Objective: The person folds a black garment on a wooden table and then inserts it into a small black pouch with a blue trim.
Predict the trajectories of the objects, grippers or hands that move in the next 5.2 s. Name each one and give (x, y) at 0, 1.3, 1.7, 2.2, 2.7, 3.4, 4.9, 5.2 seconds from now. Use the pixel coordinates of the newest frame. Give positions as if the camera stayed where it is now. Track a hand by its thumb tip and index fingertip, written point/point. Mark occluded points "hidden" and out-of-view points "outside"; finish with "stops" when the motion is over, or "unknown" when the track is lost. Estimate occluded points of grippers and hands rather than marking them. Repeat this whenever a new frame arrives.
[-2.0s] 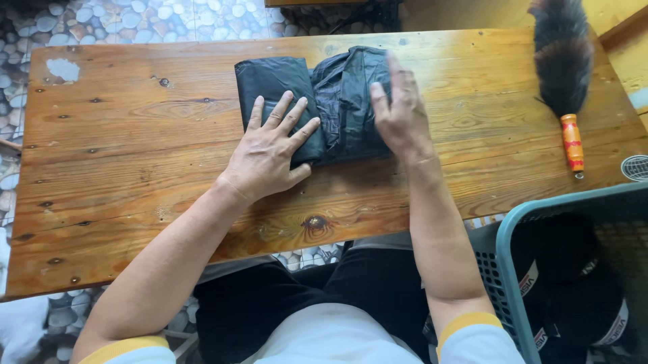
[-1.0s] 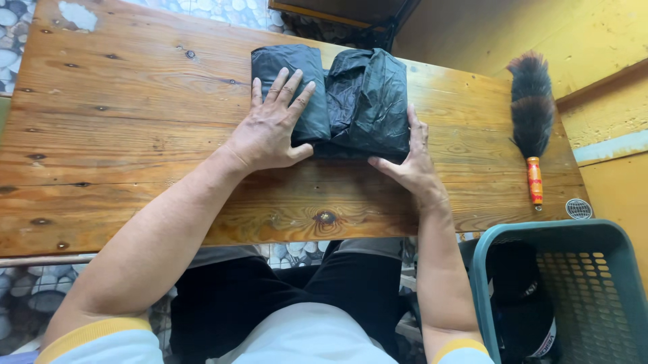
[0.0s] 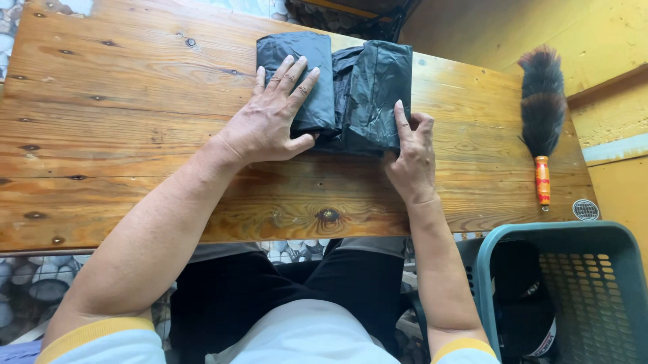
black folded garment: (335, 95) (336, 98) (336, 100) (337, 100) (336, 92) (330, 95) (334, 114) (338, 110)
left hand: (315, 139)/(319, 71) (316, 150)/(332, 99) (311, 146)/(333, 92) (338, 156)/(367, 102) (350, 139)/(366, 120) (350, 145)/(363, 125) (414, 64)/(375, 62) (407, 77)/(378, 71)
right hand: (391, 149)/(400, 104) (410, 30)/(399, 53) (388, 41)/(383, 57) (376, 49)/(376, 60) (397, 39)/(385, 52) (384, 149)/(407, 102) (406, 146)/(412, 112) (417, 152)/(415, 113)

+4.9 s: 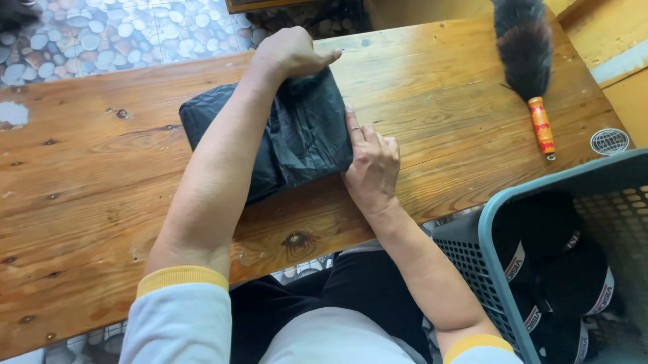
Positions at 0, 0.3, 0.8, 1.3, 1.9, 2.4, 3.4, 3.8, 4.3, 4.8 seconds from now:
left hand: (342, 53)/(306, 63) (342, 68)/(307, 74) (339, 78)/(315, 78) (340, 81)/(319, 77) (341, 79)/(320, 75) (341, 71)/(321, 68) (265, 194)/(237, 138) (280, 205)/(253, 141) (280, 180)/(260, 143) (279, 182)/(260, 147)
right hand: (357, 144)/(349, 108) (371, 145)/(353, 108) (367, 146)/(347, 114) (342, 117)/(347, 88) (307, 130)/(322, 96) (295, 134)/(306, 91) (280, 145)/(291, 102) (280, 140)/(288, 103) (288, 134)/(289, 103) (306, 119)/(317, 82)

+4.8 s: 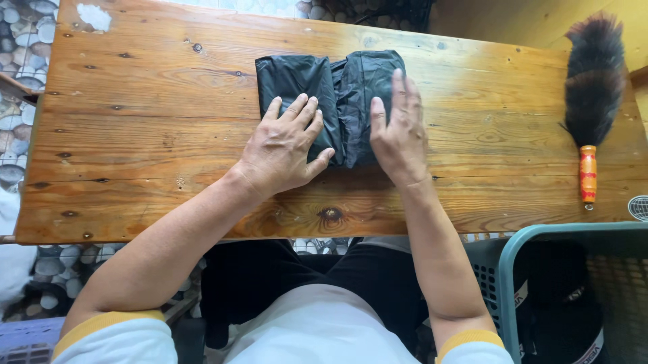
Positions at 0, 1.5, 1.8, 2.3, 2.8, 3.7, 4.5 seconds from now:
black folded garment: (332, 109) (290, 99) (301, 107) (332, 81) (321, 129) (322, 130) (334, 112)
left hand: (332, 154)/(321, 116) (285, 91)/(251, 65) (288, 92)/(263, 69) (310, 76)/(292, 71) (338, 98)/(328, 91) (323, 90)/(309, 86) (331, 96)/(325, 78)
right hand: (376, 100)/(396, 68) (305, 177)/(284, 119) (326, 87)/(343, 89) (339, 85)/(349, 73) (319, 79)/(319, 69) (325, 78)/(334, 89) (350, 76)/(362, 47)

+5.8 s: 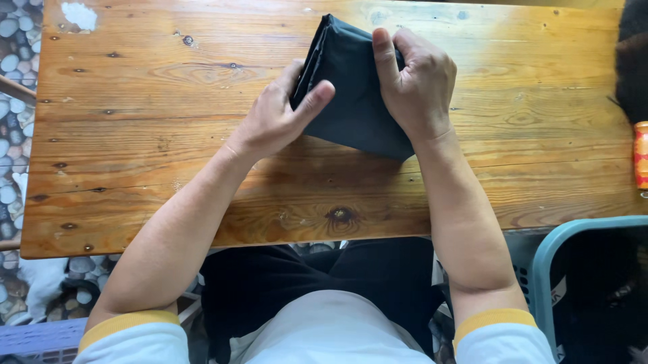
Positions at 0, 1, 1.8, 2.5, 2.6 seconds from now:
black folded garment: (356, 89) (306, 56) (306, 56) (337, 107) (337, 107)
left hand: (328, 87)/(324, 86) (236, 16)/(242, 17) (234, 17)/(237, 19) (325, 79)/(319, 77) (325, 80)/(318, 76)
right hand: (381, 36)/(401, 70) (372, 38)/(366, 25) (356, 51)/(369, 26) (328, 81)/(338, 43) (328, 82)/(345, 55)

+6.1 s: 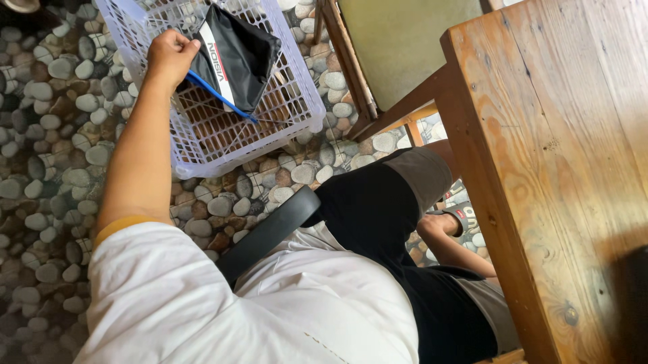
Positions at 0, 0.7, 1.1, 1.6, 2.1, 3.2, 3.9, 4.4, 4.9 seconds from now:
black pouch with blue trim: (231, 63) (212, 49) (245, 54) (259, 79) (246, 75) hidden (628, 189) (633, 242) outside
left hand: (196, 41)/(189, 50) (171, 19)/(166, 32) (219, 46)/(216, 51) (258, 109)/(246, 89) (240, 92)/(236, 86) unknown

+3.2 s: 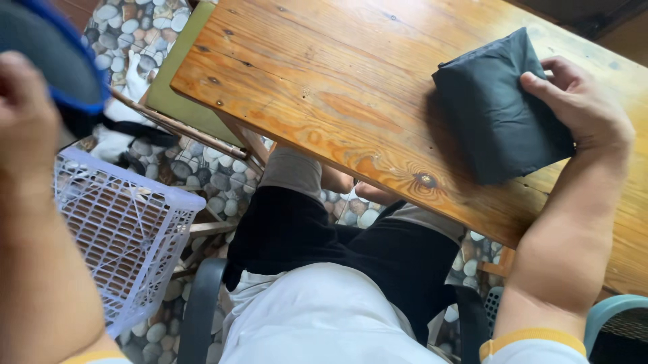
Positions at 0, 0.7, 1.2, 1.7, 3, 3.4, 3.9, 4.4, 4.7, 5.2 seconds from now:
black folded garment: (501, 106) (548, 94) (523, 93) (474, 117) (562, 73) (570, 69) (574, 50) (540, 38) (540, 37) (544, 28)
black pouch with blue trim: hidden (390, 70) (421, 102) (415, 62) (473, 38) (469, 23) outside outside outside outside
right hand: (525, 75)/(528, 74) (585, 67)/(583, 71) (576, 56)/(561, 43) (494, 84)/(485, 75) (646, 78)/(639, 70) outside outside/(636, 25) (579, 28)/(602, 10) (568, 29)/(598, 7) (566, 31)/(612, 2)

